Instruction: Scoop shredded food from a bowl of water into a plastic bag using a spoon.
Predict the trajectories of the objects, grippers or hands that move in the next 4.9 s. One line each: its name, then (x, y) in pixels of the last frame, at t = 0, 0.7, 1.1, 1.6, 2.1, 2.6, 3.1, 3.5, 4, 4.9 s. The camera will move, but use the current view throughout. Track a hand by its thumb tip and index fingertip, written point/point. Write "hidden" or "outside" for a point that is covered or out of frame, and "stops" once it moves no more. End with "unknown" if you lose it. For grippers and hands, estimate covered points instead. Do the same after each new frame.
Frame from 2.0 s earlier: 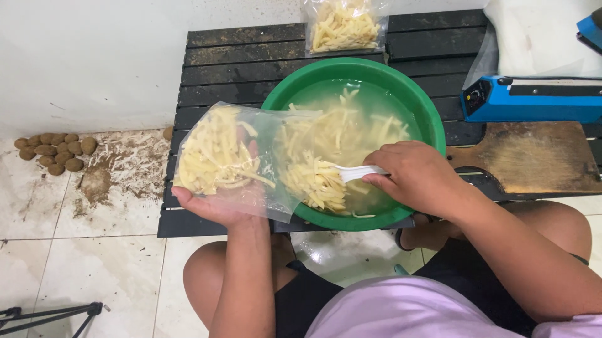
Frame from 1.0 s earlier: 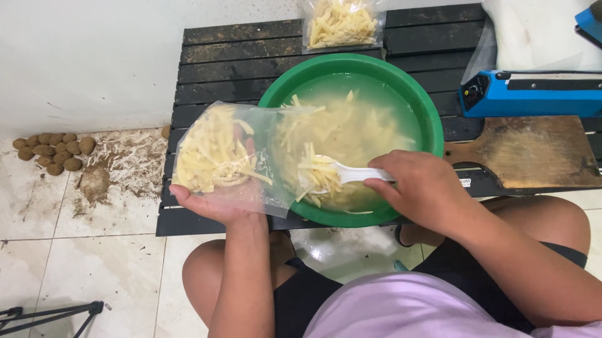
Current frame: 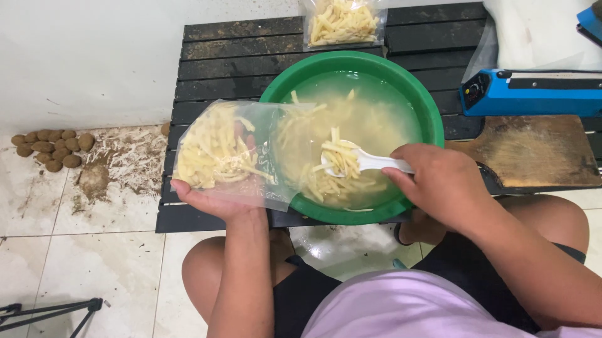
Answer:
white plastic spoon: (368, 161) (344, 194) (346, 196) (346, 198) (347, 198) (346, 199) (347, 198) (356, 191) (373, 169) (416, 132)
right hand: (387, 171)/(397, 160) (377, 208)/(374, 205) (378, 214)/(372, 208) (377, 215)/(371, 208) (378, 216)/(373, 210) (379, 217)/(373, 211) (380, 214)/(373, 208) (383, 203)/(382, 187) (400, 178)/(400, 172) (442, 149)/(441, 135)

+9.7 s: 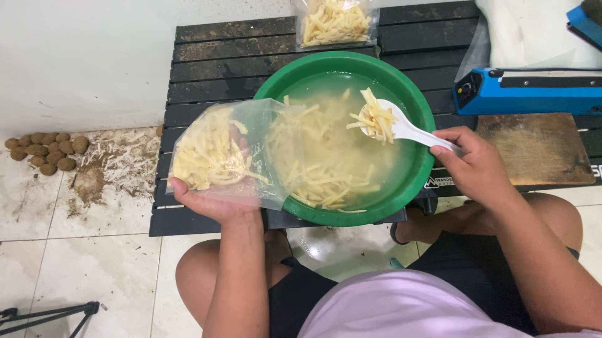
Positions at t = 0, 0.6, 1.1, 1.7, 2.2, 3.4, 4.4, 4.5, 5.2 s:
white plastic spoon: (409, 131) (417, 125) stops
right hand: (435, 149)/(434, 136) (446, 142)/(444, 131) stops

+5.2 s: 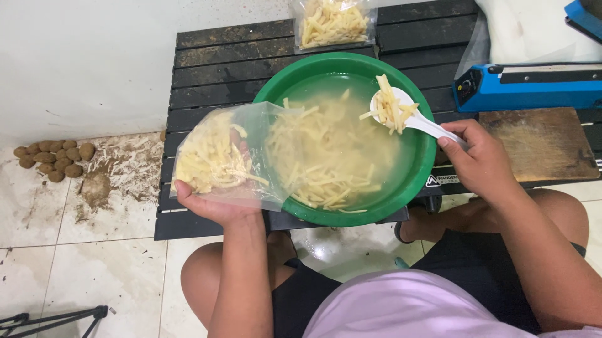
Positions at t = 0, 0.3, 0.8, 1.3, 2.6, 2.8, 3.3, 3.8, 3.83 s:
clear plastic bag of potato strips: (234, 156) (234, 156) (234, 155) (235, 150) (236, 156) (236, 158) (236, 162) (217, 158) (218, 158)
white plastic spoon: (417, 121) (420, 121) (418, 123) (355, 143) (259, 152) (256, 179) (269, 163) (400, 143) (393, 152)
left hand: (180, 179)/(198, 134) (181, 179)/(198, 134) (181, 179)/(198, 136) (181, 184)/(197, 135) (177, 188)/(196, 132) (180, 188)/(200, 129) (167, 195)/(192, 130) (158, 198)/(172, 140) (159, 198)/(173, 140)
right hand: (444, 139)/(443, 128) (447, 139)/(446, 128) (446, 142)/(446, 130) (394, 158)/(390, 142) (320, 167)/(300, 159) (311, 186)/(297, 181) (321, 173)/(316, 167) (440, 163)/(431, 143) (433, 169)/(422, 150)

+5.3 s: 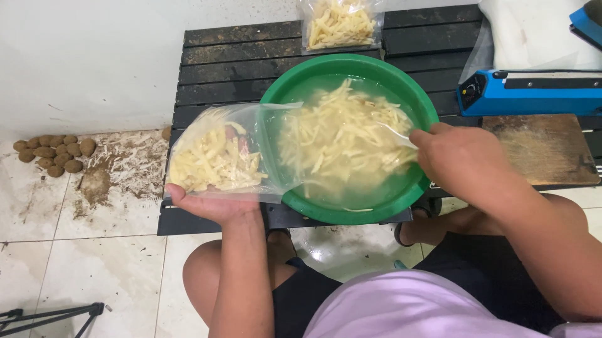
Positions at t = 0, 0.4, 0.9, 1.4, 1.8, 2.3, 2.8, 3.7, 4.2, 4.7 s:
white plastic spoon: (400, 137) (386, 178) (331, 168) (392, 111) (384, 151) (339, 185) (333, 189) (333, 191) (333, 190) (337, 188)
right hand: (433, 155)/(428, 150) (407, 189)/(408, 179) (353, 177)/(349, 165) (424, 123)/(424, 120) (408, 166)/(408, 150) (362, 196)/(370, 194) (362, 204)/(365, 206) (358, 206)/(360, 206) (358, 201)/(353, 198) (357, 199)/(358, 190)

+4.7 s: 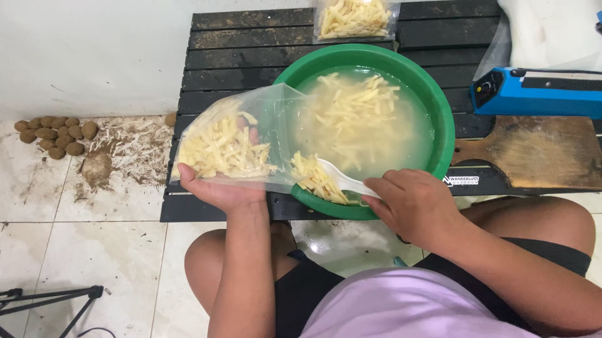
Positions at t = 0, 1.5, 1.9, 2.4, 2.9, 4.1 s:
white plastic spoon: (345, 182) (344, 176) (343, 175) (350, 169) (404, 152) (357, 170)
right hand: (366, 194)/(367, 185) (364, 189)/(364, 174) (361, 187)/(361, 172) (375, 180)/(373, 167) (429, 169)/(433, 153) (385, 184)/(385, 171)

